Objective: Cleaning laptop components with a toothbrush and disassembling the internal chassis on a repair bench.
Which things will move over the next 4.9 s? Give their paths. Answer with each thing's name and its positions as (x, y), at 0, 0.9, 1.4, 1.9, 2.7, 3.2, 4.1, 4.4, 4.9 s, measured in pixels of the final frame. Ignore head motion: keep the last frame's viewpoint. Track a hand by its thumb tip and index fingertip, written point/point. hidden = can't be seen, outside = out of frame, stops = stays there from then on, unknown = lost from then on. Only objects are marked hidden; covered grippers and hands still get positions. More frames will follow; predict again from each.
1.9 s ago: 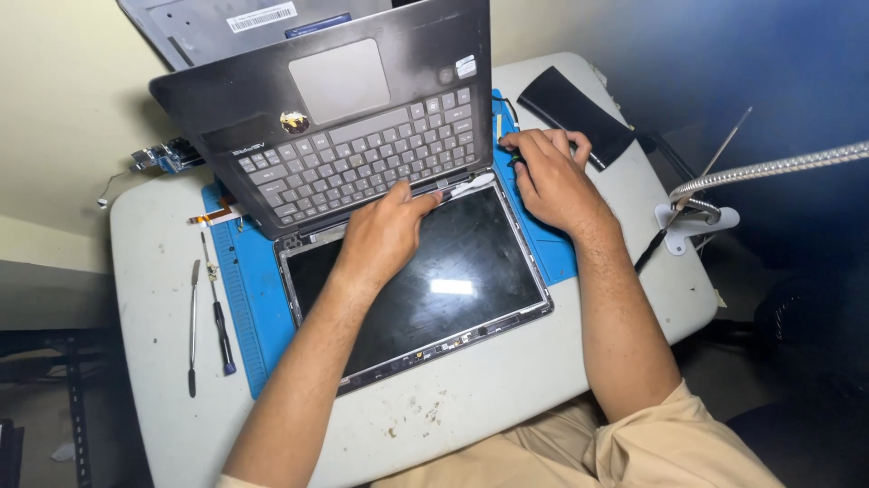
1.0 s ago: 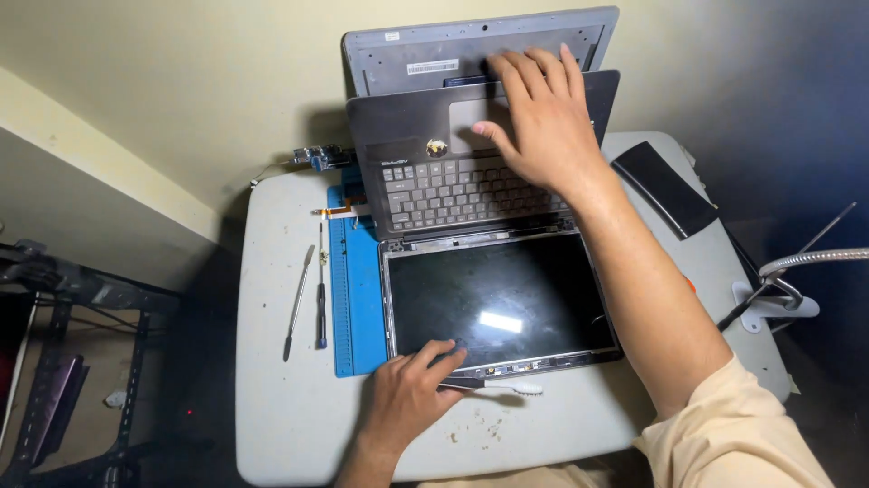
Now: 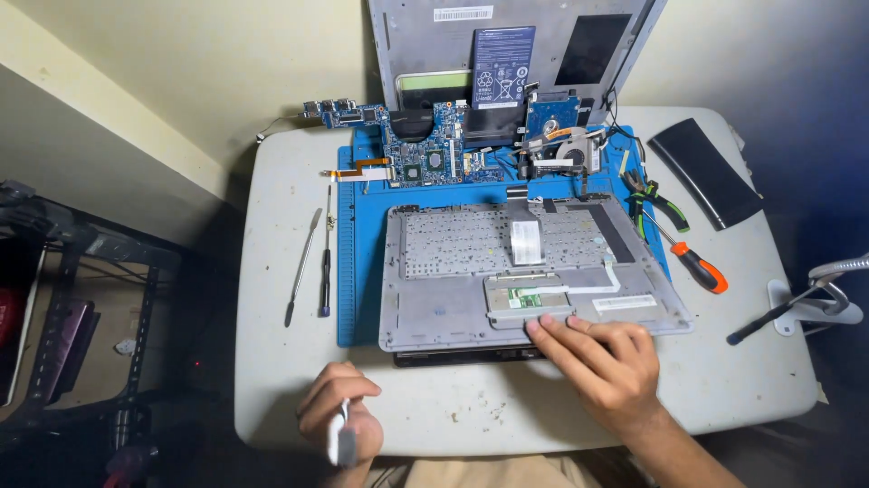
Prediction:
white and black toothbrush: (341, 431) (376, 290) (443, 312) (453, 307) (376, 295) (399, 327) (389, 288) (375, 258) (390, 269)
left hand: (348, 428)/(377, 393) (368, 309)/(365, 301) (410, 337)/(431, 325) (414, 326)/(439, 315) (343, 319)/(367, 310) (362, 348)/(390, 324) (353, 316)/(384, 301) (340, 285)/(366, 271) (356, 291)/(381, 280)
right hand: (555, 334)/(534, 322) (521, 364)/(514, 344) (527, 273)/(539, 237) (536, 269)/(534, 261) (515, 304)/(525, 297) (515, 311)/(512, 281) (510, 305)/(510, 279) stops

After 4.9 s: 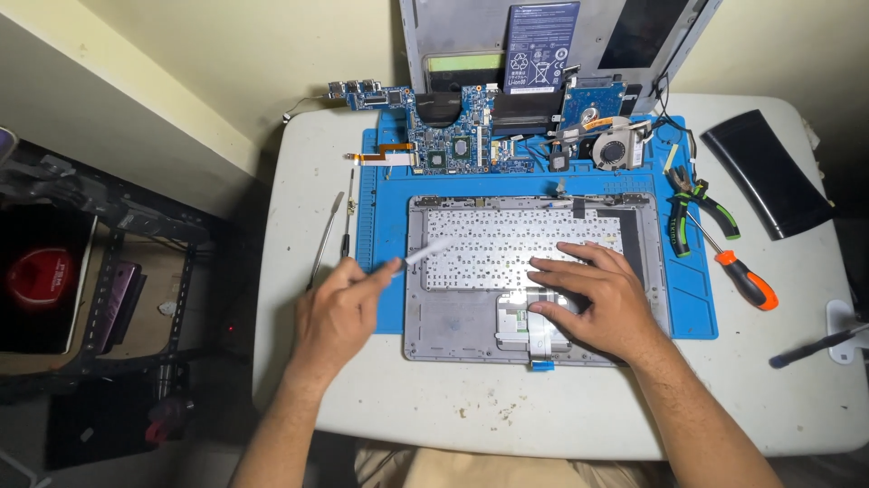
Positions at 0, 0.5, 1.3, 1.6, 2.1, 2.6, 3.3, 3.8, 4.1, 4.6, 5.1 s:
white and black toothbrush: (407, 260) (382, 224) (457, 244) (462, 232) (476, 250) (493, 248) (482, 247) (502, 219) (543, 202) (524, 216) (550, 216)
left hand: (372, 281)/(398, 271) (348, 245)/(372, 232) (438, 279)/(449, 257) (448, 272)/(454, 247) (459, 294)/(466, 265) (472, 272)/(475, 274) (463, 265)/(458, 274) (468, 226)/(491, 222) (509, 219)/(532, 210) (490, 230)/(509, 226) (520, 232)/(537, 229)
right hand: (530, 306)/(532, 280) (531, 306)/(534, 280) (530, 306)/(535, 281) (530, 307)/(534, 282) (530, 306)/(534, 281) (537, 285)/(544, 249) (558, 270)/(571, 224) (564, 280)/(592, 243) (566, 292)/(590, 255) (568, 298)/(593, 260) (573, 301)/(592, 260)

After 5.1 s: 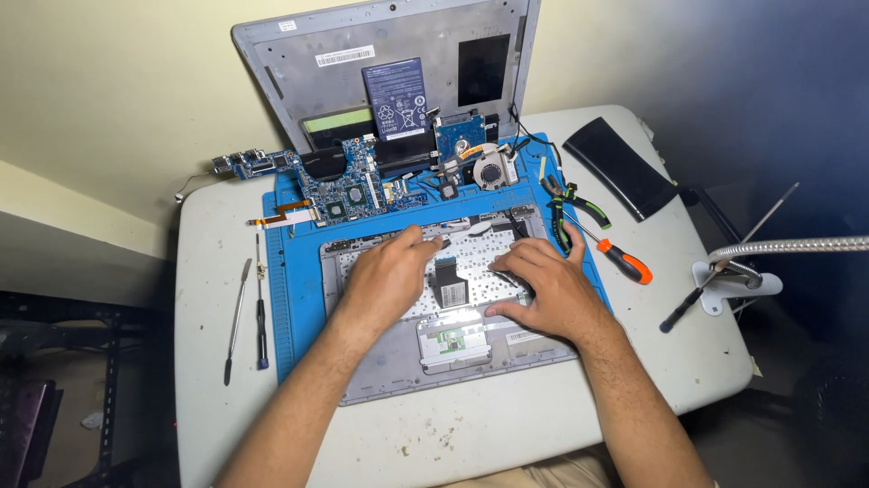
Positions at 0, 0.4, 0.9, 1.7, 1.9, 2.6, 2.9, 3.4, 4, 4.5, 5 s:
white and black toothbrush: (445, 241) (453, 239) (385, 289) (350, 296) (369, 348) (470, 321) (439, 343) (474, 306) (513, 270) (519, 255) (525, 313)
left hand: (421, 261)/(438, 256) (433, 260)/(449, 254) (364, 298)/(375, 295) (331, 318)/(341, 303) (341, 359)/(361, 343) (429, 356)/(459, 318) (411, 365)/(432, 341) (432, 346)/(465, 304) (498, 303)/(505, 278) (505, 286)/(512, 264) (487, 351)/(516, 308)
right hand: (485, 314)/(494, 272) (486, 314)/(496, 272) (517, 286)/(527, 232) (523, 273)/(529, 236) (555, 231)/(551, 218) (515, 277)/(515, 258) (495, 303)/(479, 267) (537, 259)/(536, 236) (564, 238)/(548, 227) (574, 240)/(549, 224) (569, 240)/(540, 222)

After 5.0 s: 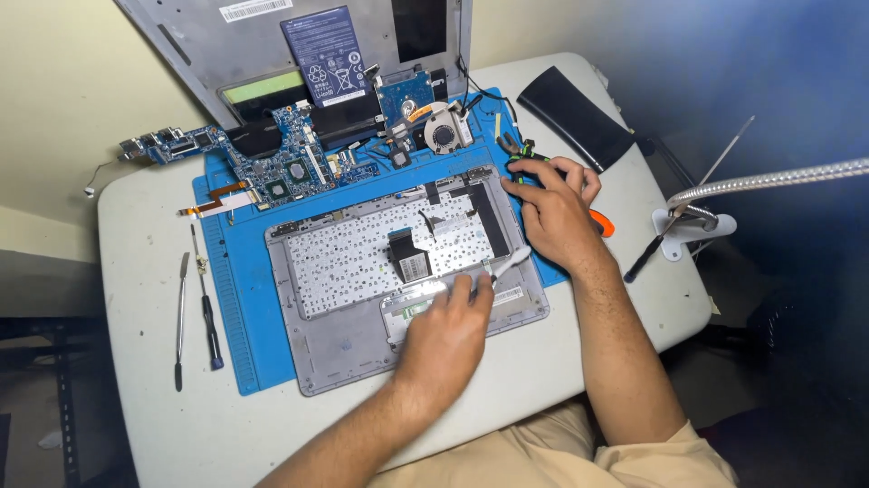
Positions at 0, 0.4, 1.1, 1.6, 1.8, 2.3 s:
white and black toothbrush: (492, 277) (476, 276) (474, 295) (352, 369) (408, 354) (403, 291)
left hand: (456, 320)/(482, 273) (442, 318)/(471, 280) (423, 328)/(464, 292) (306, 390)/(344, 365) (356, 381)/(403, 350) (363, 334)/(392, 290)
right hand: (530, 197)/(500, 181) (505, 205)/(501, 183) stops

